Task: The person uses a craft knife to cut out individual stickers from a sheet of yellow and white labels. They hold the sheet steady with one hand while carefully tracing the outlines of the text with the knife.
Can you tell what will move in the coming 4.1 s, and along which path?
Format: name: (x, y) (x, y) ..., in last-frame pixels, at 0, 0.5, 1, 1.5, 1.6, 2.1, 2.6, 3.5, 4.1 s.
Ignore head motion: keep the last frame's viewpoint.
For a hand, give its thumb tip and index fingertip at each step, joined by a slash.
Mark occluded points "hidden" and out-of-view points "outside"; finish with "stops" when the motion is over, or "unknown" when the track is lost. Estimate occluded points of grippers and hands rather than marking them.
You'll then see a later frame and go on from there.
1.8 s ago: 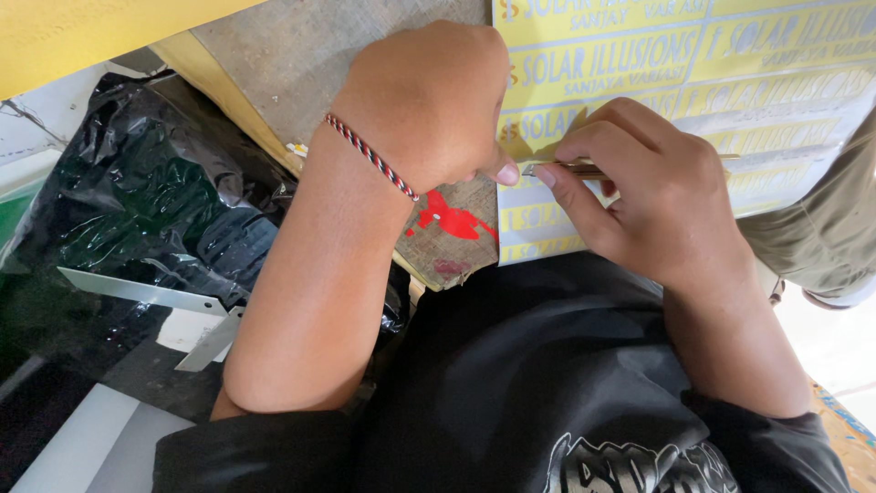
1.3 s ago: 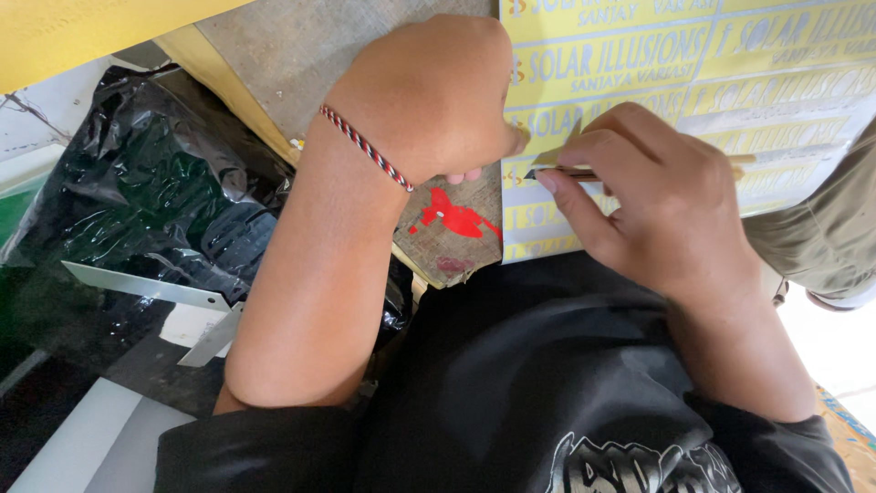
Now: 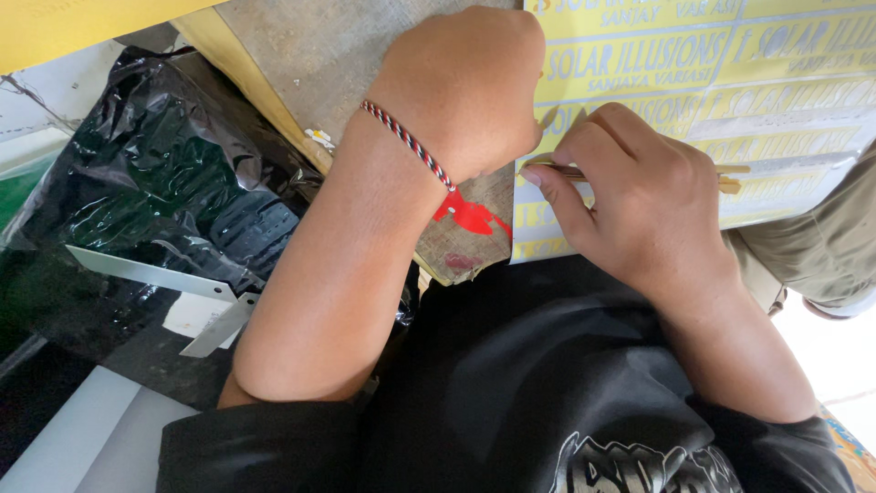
craft knife: (572, 173) (576, 174) (589, 174) (591, 173) (591, 172) (580, 175) stops
left hand: (499, 109)/(499, 90) (505, 110)/(502, 81) (508, 110)/(505, 80) (509, 115)/(505, 84) (510, 113)/(506, 82) (505, 115)/(502, 86) (507, 116)/(503, 86) (510, 111)/(508, 83) (516, 130)/(511, 93)
right hand: (533, 173)/(570, 165) (538, 172)/(572, 165) (552, 168)/(586, 167) (550, 166)/(584, 164) (554, 165)/(587, 164) (547, 170)/(581, 170) (554, 168)/(585, 170) (551, 165)/(585, 171) (547, 167)/(580, 166)

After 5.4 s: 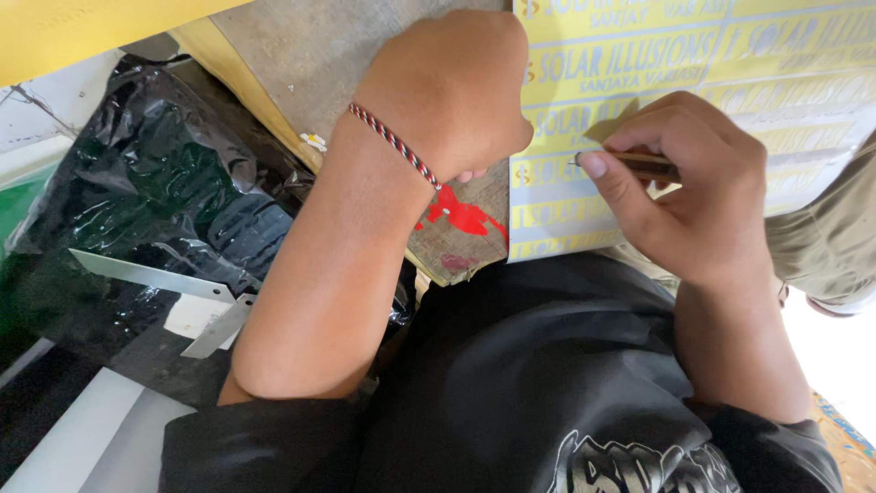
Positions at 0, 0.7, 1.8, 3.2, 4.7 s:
craft knife: (641, 166) outside outside outside outside
yellow and white sticker sheet: (695, 88) (669, 100) stops
yellow vinyl roll: (82, 27) outside outside outside outside
left hand: (488, 122)/(477, 142) outside outside outside outside
right hand: (593, 155)/(620, 147) outside outside outside outside

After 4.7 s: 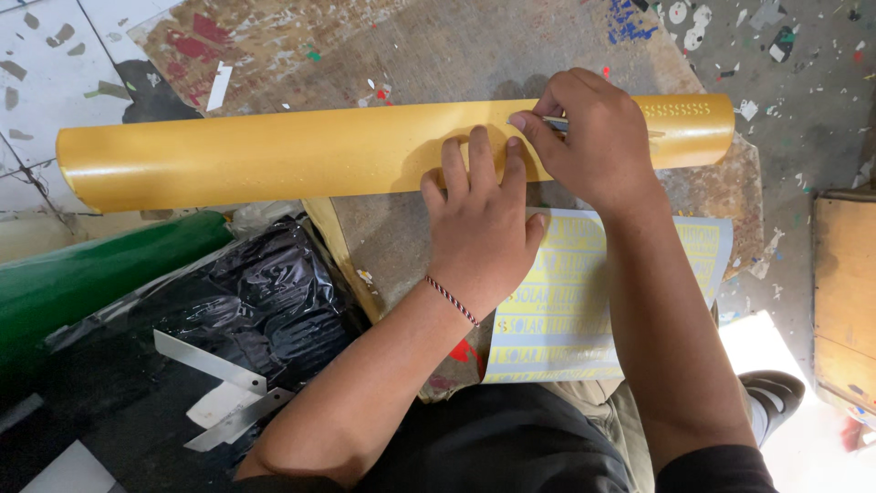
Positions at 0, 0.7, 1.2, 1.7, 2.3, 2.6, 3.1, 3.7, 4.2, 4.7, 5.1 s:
craft knife: (556, 125) (550, 121) (580, 134) (624, 328) (556, 328) stops
yellow and white sticker sheet: (602, 294) (602, 294) (602, 294) (614, 293) (625, 296) (621, 297) stops
yellow vinyl roll: (397, 149) (392, 147) (393, 149) (340, 195) stops
left hand: (538, 221)/(511, 143) (539, 220)/(511, 142) (527, 210)/(517, 141) (518, 289)/(476, 296) (512, 273)/(501, 250) (521, 279)/(508, 265) (495, 293)/(494, 278) (488, 299)/(481, 302) (489, 299)/(484, 300) (501, 306)/(499, 278) (504, 299)/(503, 282)
right hand: (518, 119)/(547, 115) (510, 115)/(549, 115) (531, 119)/(571, 126) (579, 310)/(609, 316) (531, 325)/(544, 325) stops

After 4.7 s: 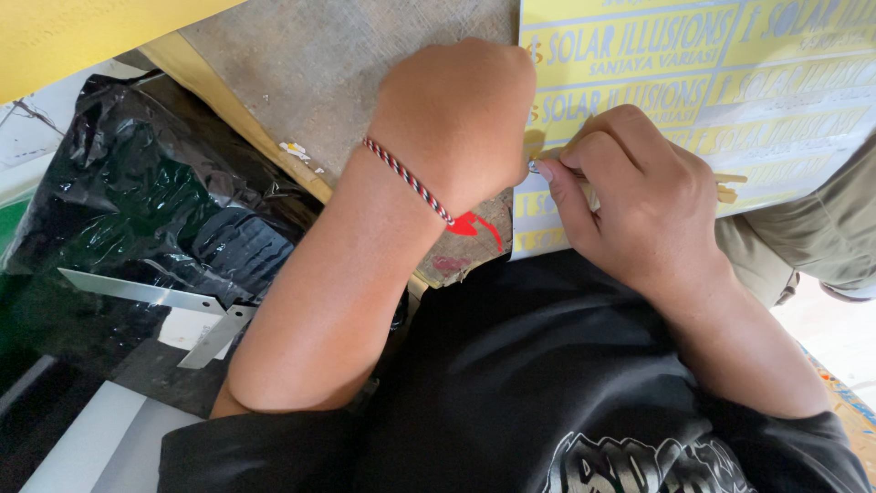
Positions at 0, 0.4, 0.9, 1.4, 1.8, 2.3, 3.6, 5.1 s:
craft knife: (576, 173) (577, 171) (654, 159) (666, 152) (671, 154) (664, 157) (628, 172) hidden
yellow and white sticker sheet: (698, 96) (695, 94) (702, 83) (715, 77) (715, 80) (715, 87) (646, 88) (646, 88)
yellow vinyl roll: (85, 30) (85, 30) (85, 30) (85, 30) (85, 30) (85, 30) outside outside
left hand: (507, 150)/(495, 109) (508, 139)/(502, 113) (489, 162)/(491, 128) (538, 149)/(530, 106) (530, 164)/(508, 155) (528, 168)/(498, 172) outside outside/(724, 19)
right hand: (546, 165)/(573, 164) (547, 166)/(572, 163) (613, 140)/(639, 149) (621, 131)/(650, 142) (623, 132)/(657, 145) (617, 130)/(650, 141) (591, 163)/(609, 154) outside/(865, 189)

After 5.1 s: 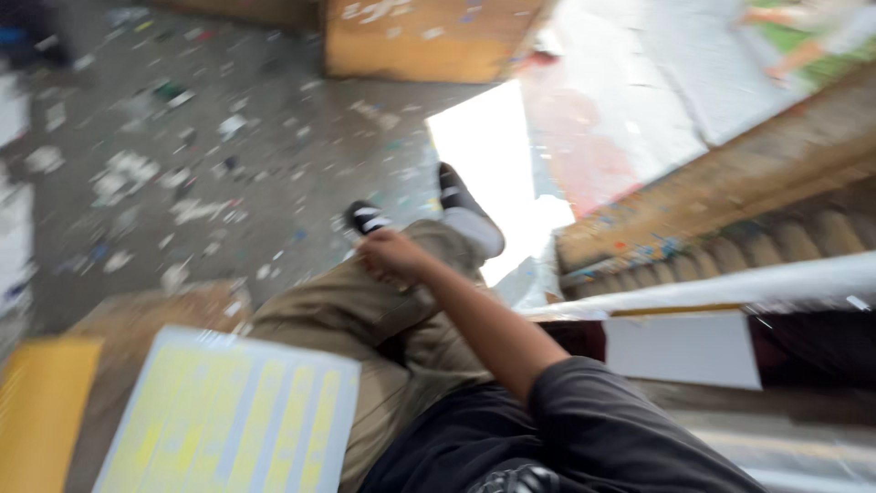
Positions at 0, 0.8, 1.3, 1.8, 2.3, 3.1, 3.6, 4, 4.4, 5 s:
craft knife: hidden (352, 327) (182, 411) outside outside outside outside outside stops
yellow vinyl roll: (41, 418) outside outside outside outside outside outside outside outside outside
left hand: (88, 440)/(87, 471) outside outside outside outside outside outside outside outside outside
right hand: (356, 245)/(361, 256) (353, 346)/(350, 339) (322, 330)/(321, 332) outside outside outside outside outside outside outside

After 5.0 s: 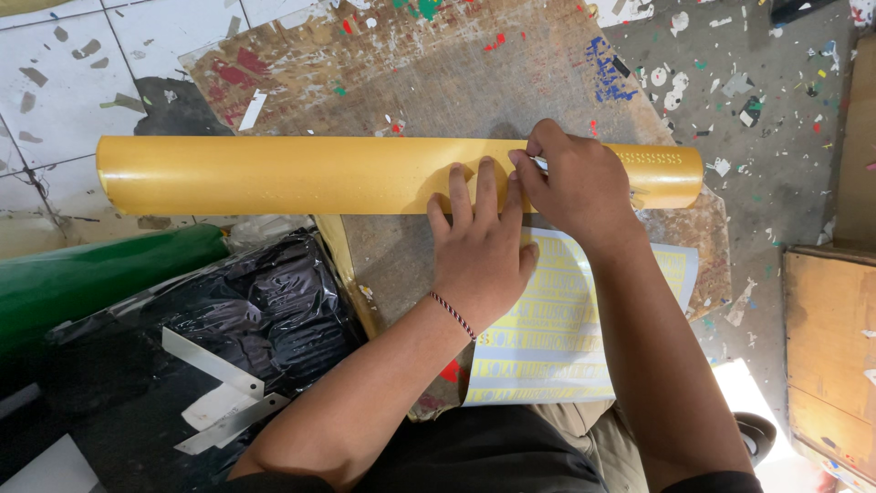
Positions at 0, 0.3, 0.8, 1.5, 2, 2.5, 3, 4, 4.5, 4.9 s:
craft knife: (541, 163) (557, 164) (620, 338) (638, 307) (558, 345) (553, 340) (552, 340) (551, 338) (565, 343) (562, 382)
yellow and white sticker sheet: (578, 319) (578, 319) (578, 319) (600, 278) (617, 280) stops
yellow vinyl roll: (400, 175) (406, 174) (445, 195) (397, 220) stops
left hand: (530, 250)/(511, 175) (531, 251)/(515, 176) (527, 265)/(526, 176) (503, 284)/(565, 223) (507, 273)/(582, 231) (515, 297)/(576, 251) (513, 305)/(572, 250) (526, 298)/(570, 247) (521, 290)/(571, 246) (515, 308)/(574, 246)
right hand: (516, 157)/(539, 157) (524, 152)/(547, 149) (590, 324)/(596, 326) (604, 287)/(614, 294) (537, 339)/(543, 336) (528, 335)/(543, 336) (527, 335)/(543, 337) (528, 334)/(546, 335) (540, 334)/(549, 328) (534, 369)/(525, 340)

